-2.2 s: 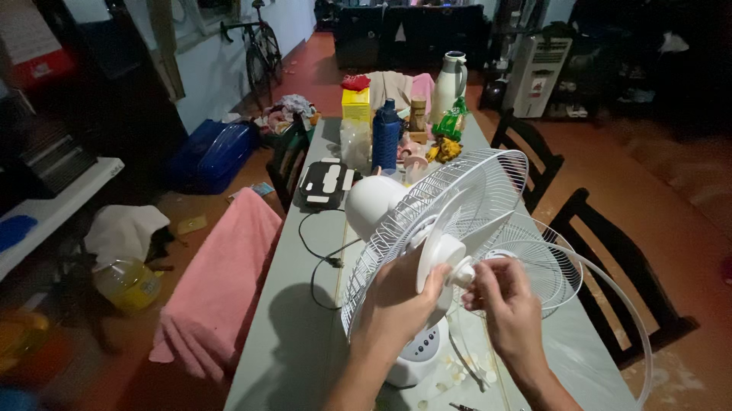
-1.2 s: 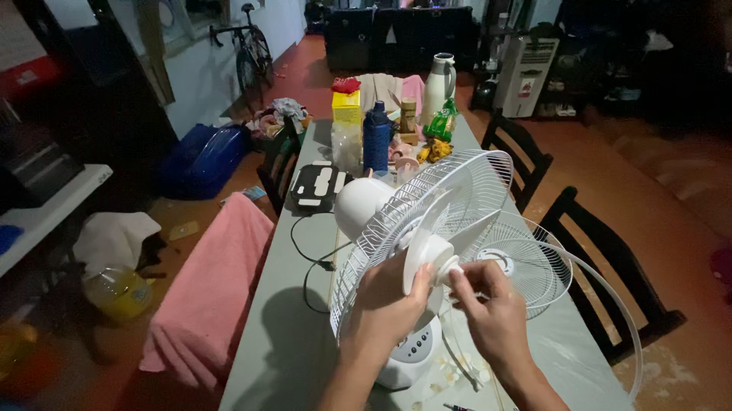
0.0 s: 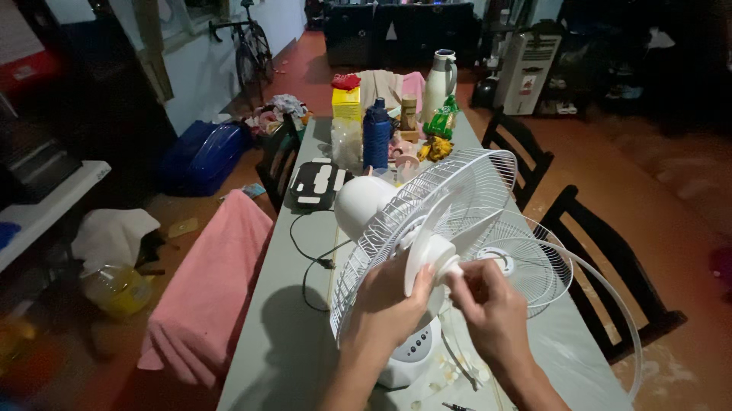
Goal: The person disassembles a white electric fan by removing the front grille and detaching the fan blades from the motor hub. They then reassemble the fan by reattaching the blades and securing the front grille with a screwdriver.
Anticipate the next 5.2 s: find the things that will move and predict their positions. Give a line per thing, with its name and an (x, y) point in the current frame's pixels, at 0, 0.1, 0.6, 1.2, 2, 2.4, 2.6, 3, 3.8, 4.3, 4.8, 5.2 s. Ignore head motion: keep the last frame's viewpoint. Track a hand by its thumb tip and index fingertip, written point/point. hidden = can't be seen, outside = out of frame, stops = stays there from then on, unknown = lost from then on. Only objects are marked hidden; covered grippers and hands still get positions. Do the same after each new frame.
right hand: (452, 279)/(459, 273) (438, 290)/(446, 279) (445, 290)/(460, 267) (445, 279)/(453, 268) (440, 278)/(458, 267) (445, 274)/(452, 272) (444, 280)/(459, 265) (432, 285)/(453, 261) (435, 284)/(443, 271) (438, 280)/(451, 263) (453, 270)/(467, 255) (453, 266)/(461, 257)

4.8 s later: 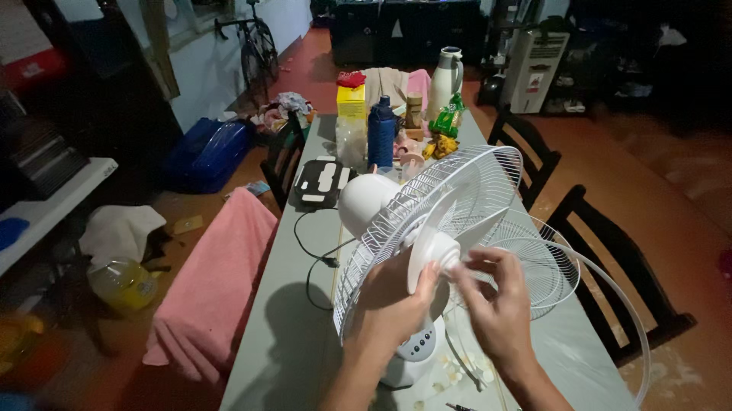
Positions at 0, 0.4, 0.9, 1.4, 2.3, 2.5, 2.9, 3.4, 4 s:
left hand: (431, 264)/(427, 253) (430, 262)/(427, 252) (432, 264)/(431, 253) (430, 264)/(424, 267) (428, 263)/(426, 259) (429, 265)/(426, 256) (425, 268)/(419, 258) (430, 270)/(425, 280) (427, 270)/(422, 280)
right hand: (459, 272)/(473, 256) (459, 268)/(468, 258) (445, 280)/(458, 275) (453, 256)/(440, 286) (444, 265)/(448, 295) (438, 270)/(456, 302) (441, 268)/(448, 294) (444, 266)/(452, 294) (443, 270)/(445, 298)

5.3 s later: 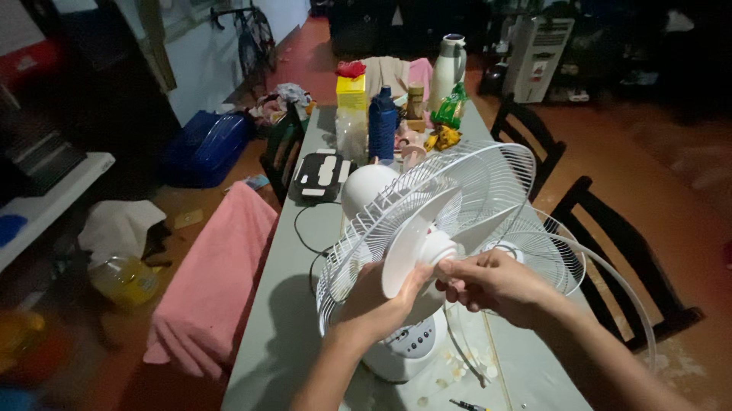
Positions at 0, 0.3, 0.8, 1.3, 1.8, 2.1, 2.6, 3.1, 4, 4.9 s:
white electric fan body: (390, 226) (397, 225) (393, 223) (392, 222) (393, 222) (392, 224) (391, 224) (394, 226) (388, 229) (391, 241)
white fan blades: (433, 248) (433, 249) (429, 247) (429, 247) (430, 248) (430, 249) (430, 249) (434, 251) (421, 253) (411, 268)
white blade lock knob: (446, 261) (445, 262) (442, 262) (441, 260) (442, 264) (441, 264) (440, 264) (446, 264) (431, 280) (431, 280)
white plastic grille rim ring: (584, 250) (584, 250) (584, 250) (584, 250) (584, 250) (584, 250) (584, 250) (584, 250) (584, 250) (562, 237)
left hand: (425, 266)/(417, 276) (428, 269)/(419, 273) (422, 265)/(416, 272) (422, 261)/(416, 263) (420, 265)/(414, 266) (422, 267)/(413, 272) (421, 267)/(418, 271) (425, 269)/(418, 270) (421, 282)/(401, 271) (472, 361)/(462, 349)
right hand: (447, 262)/(447, 290) (446, 262)/(453, 293) (442, 260)/(449, 289) (439, 262)/(450, 293) (441, 258)/(435, 287) (443, 263)/(445, 288) (443, 260)/(453, 293) (448, 262)/(445, 288) (481, 303)/(473, 305) (490, 362)/(506, 381)

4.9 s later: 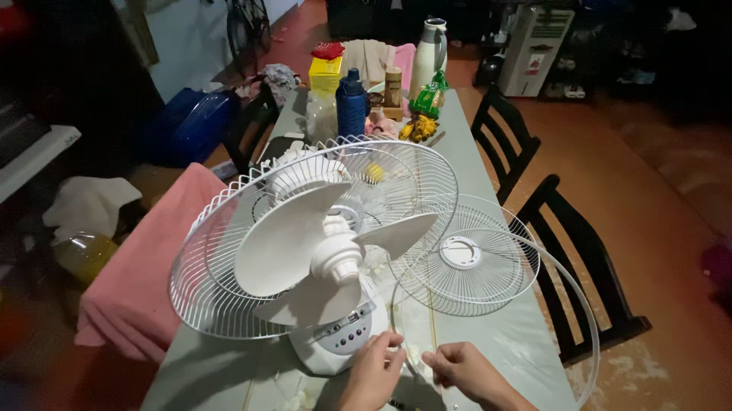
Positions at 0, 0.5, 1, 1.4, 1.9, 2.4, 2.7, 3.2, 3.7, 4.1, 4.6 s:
white plastic grille rim ring: (503, 233) (507, 229) (507, 239) (503, 240) (500, 249) (517, 257) (521, 267) (504, 280) (500, 262) (492, 257) (494, 260)
round white front grille: (460, 252) (460, 252) (460, 252) (463, 252) (462, 268) (459, 274) stops
left hand: (404, 353)/(398, 340) (412, 342)/(403, 335) (389, 335)/(385, 330) (380, 333)/(375, 319) (385, 342)/(387, 336) (400, 353)/(411, 350) (431, 392)/(432, 376) outside/(432, 404) outside/(434, 409) outside/(457, 407) outside/(462, 409)
right hand: (424, 355)/(437, 374) (470, 345)/(472, 337) (473, 310)/(479, 319) (480, 320)/(492, 294) (464, 341)/(464, 326) outside outside outside outside outside outside/(472, 408)

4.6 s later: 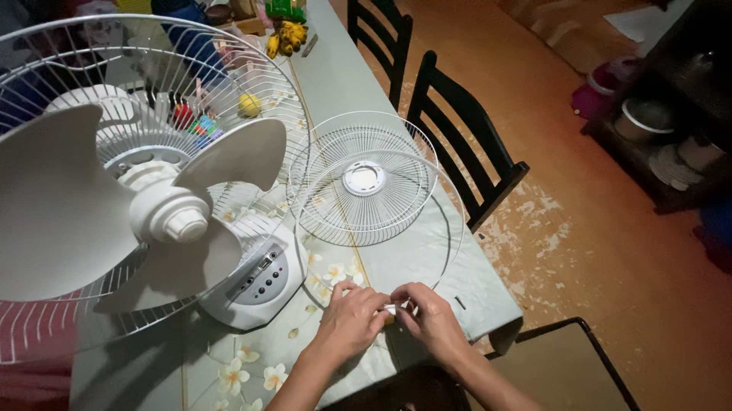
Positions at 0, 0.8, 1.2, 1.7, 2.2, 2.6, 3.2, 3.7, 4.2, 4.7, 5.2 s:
white plastic grille rim ring: (383, 151) (373, 142) (375, 145) (370, 144) (374, 161) (383, 180) (395, 191) (395, 186) (389, 192) (378, 201) (374, 200)
small dark screw: (460, 303) (454, 298) (452, 296) (426, 304) (400, 258) (389, 254) (380, 250) (385, 256) (394, 249) (395, 255) (400, 256)
left hand: (388, 314)/(388, 303) (382, 305)/(384, 295) (386, 304)/(386, 293) (382, 290)/(379, 279) (395, 267)/(389, 261) (376, 261)/(377, 246) (378, 264)/(373, 243) (380, 272)/(377, 249) (390, 274)/(384, 241) (388, 270)/(386, 239) (394, 274)/(390, 245)
right hand: (401, 313)/(397, 298) (456, 281)/(462, 280) (456, 299)/(454, 290) (431, 300)/(426, 303) (411, 262)/(405, 254) (406, 258)/(399, 249) (399, 257)/(395, 242) (400, 267)/(396, 247) (421, 256)/(412, 244) (421, 260)/(416, 247) (415, 264)/(414, 244)

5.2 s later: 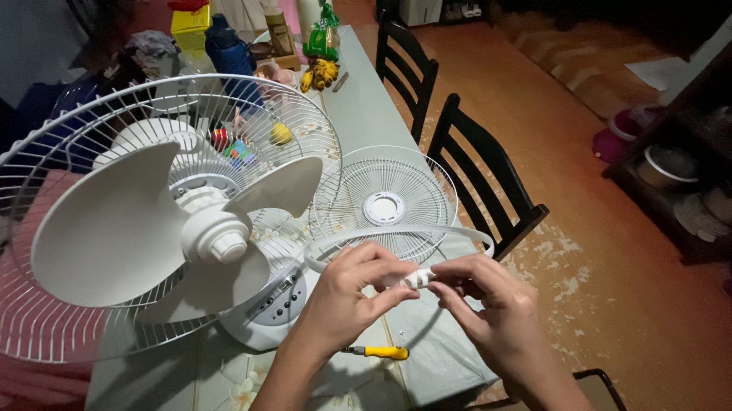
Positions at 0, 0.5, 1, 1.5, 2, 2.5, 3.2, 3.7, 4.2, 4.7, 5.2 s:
white plastic grille rim ring: (400, 228) (399, 226) (394, 226) (394, 216) (401, 223) (394, 220) (391, 216) (382, 215) (396, 227) stops
small metal nut: (401, 333) (401, 333) (401, 333) (401, 333) (401, 333) (402, 323) (402, 314) (362, 306) (381, 269) (381, 279) (383, 277)
left hand: (417, 298)/(414, 271) (416, 298)/(414, 274) (421, 303)/(417, 279) (420, 294)/(415, 273) (413, 294)/(407, 266) (395, 323)/(386, 311) (398, 334)/(401, 322) (352, 317)/(351, 308) (375, 277)/(369, 268) (378, 284)/(367, 275) (382, 284)/(375, 274)
right hand: (436, 290)/(435, 272) (435, 291)/(434, 274) (438, 289)/(433, 284) (439, 285)/(437, 279) (423, 293)/(416, 258) (411, 295)/(404, 276) (409, 290)/(402, 271) (402, 290)/(398, 273) stops

